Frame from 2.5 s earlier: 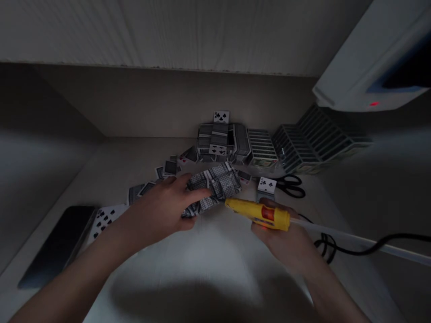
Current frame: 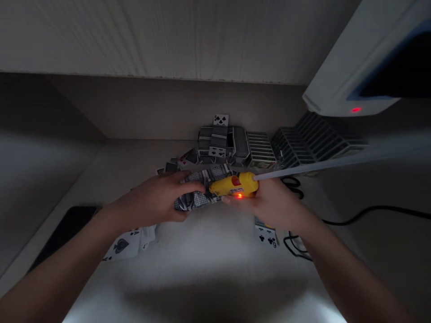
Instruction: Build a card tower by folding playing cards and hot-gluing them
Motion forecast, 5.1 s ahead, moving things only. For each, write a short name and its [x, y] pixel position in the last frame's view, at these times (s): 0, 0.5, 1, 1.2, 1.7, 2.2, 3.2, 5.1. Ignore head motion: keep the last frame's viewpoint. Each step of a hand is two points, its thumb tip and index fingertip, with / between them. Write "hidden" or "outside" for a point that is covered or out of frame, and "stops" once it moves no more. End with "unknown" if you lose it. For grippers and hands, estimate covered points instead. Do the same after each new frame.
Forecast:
yellow hot glue gun: [237, 185] [234, 183] [231, 177] [233, 172] [228, 174] [230, 188] [243, 200] [244, 204]
right hand: [225, 199]/[227, 190] [224, 196]/[223, 193] [221, 191]/[224, 190] [222, 189]/[234, 195] [221, 189]/[229, 189] [224, 199]/[225, 196] [225, 207]/[221, 197] [231, 214]/[227, 205]

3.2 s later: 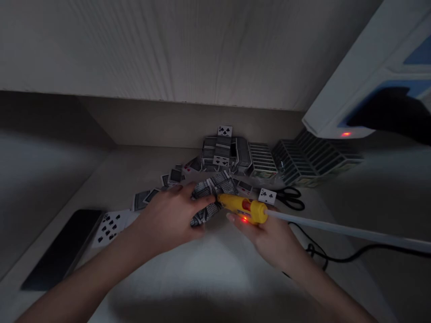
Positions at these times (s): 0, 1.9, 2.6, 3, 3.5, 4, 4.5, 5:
folded playing-card tower section: [207, 193] [209, 197] [209, 196] [208, 195] [209, 195] [208, 195] [201, 188] [195, 184]
yellow hot glue gun: [246, 208] [248, 211] [248, 211] [245, 207] [253, 211] [255, 218] [269, 210] [254, 204]
left hand: [197, 220]/[213, 200] [190, 223]/[208, 204] [190, 223]/[209, 204] [190, 222]/[208, 202] [191, 222]/[206, 203] [190, 220]/[205, 202] [189, 213]/[198, 191] [189, 210]/[196, 186]
right hand: [230, 214]/[226, 205] [235, 221]/[231, 212] [234, 222]/[229, 212] [229, 219]/[224, 207] [235, 220]/[229, 208] [239, 227]/[232, 214] [256, 216]/[259, 221] [248, 215]/[252, 223]

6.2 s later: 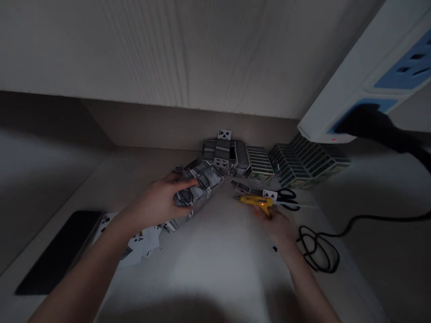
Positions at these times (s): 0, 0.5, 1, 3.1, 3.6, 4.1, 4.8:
folded playing-card tower section: [196, 184] [202, 191] [211, 202] [203, 190] [200, 185] [198, 181] [199, 181]
yellow hot glue gun: hidden [258, 205] [252, 204] [261, 199] [261, 198] [249, 208] [249, 214]
left hand: [192, 206]/[196, 183] [188, 216]/[199, 197] [194, 233]/[201, 215] [198, 221]/[199, 207] [194, 215]/[199, 203] [193, 216]/[202, 202] [194, 215]/[199, 205]

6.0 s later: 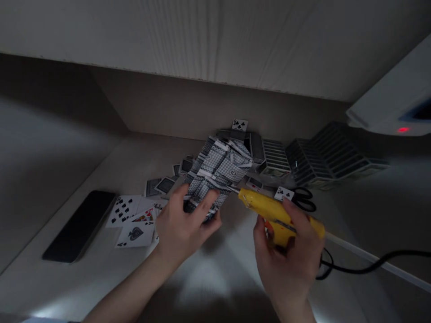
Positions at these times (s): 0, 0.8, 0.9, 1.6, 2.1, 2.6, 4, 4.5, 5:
folded playing-card tower section: [216, 174] [217, 174] [217, 174] [214, 172] [213, 173] [210, 178] [226, 206] [226, 218] [232, 222]
yellow hot glue gun: [279, 214] [272, 211] [272, 212] [279, 209] [284, 210] [288, 197] [278, 208] stops
left hand: [207, 205]/[211, 193] [209, 205]/[211, 195] [208, 206]/[211, 194] [207, 202]/[211, 191] [206, 202]/[209, 192] [206, 205]/[208, 191] [210, 222]/[202, 189] [196, 211]/[204, 202] [195, 224]/[213, 218]
right hand: [264, 218]/[280, 198] [265, 220]/[268, 193] [266, 220]/[269, 192] [266, 217]/[275, 192] [269, 216]/[279, 195] [270, 207]/[299, 190] unknown

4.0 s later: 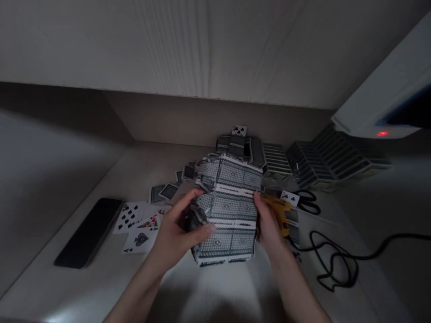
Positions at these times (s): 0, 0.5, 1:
folded playing-card tower section: [227, 210] [228, 222] [234, 225]
left hand: [212, 225]/[204, 193] [198, 215]/[205, 206] [197, 227]/[214, 221]

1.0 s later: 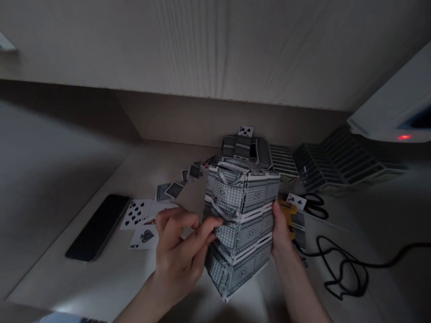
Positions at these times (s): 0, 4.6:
folded playing-card tower section: [240, 226] [204, 190]
left hand: [204, 226]/[221, 221] [202, 203]/[218, 202]
right hand: [271, 202]/[260, 195] [256, 182]/[255, 167]

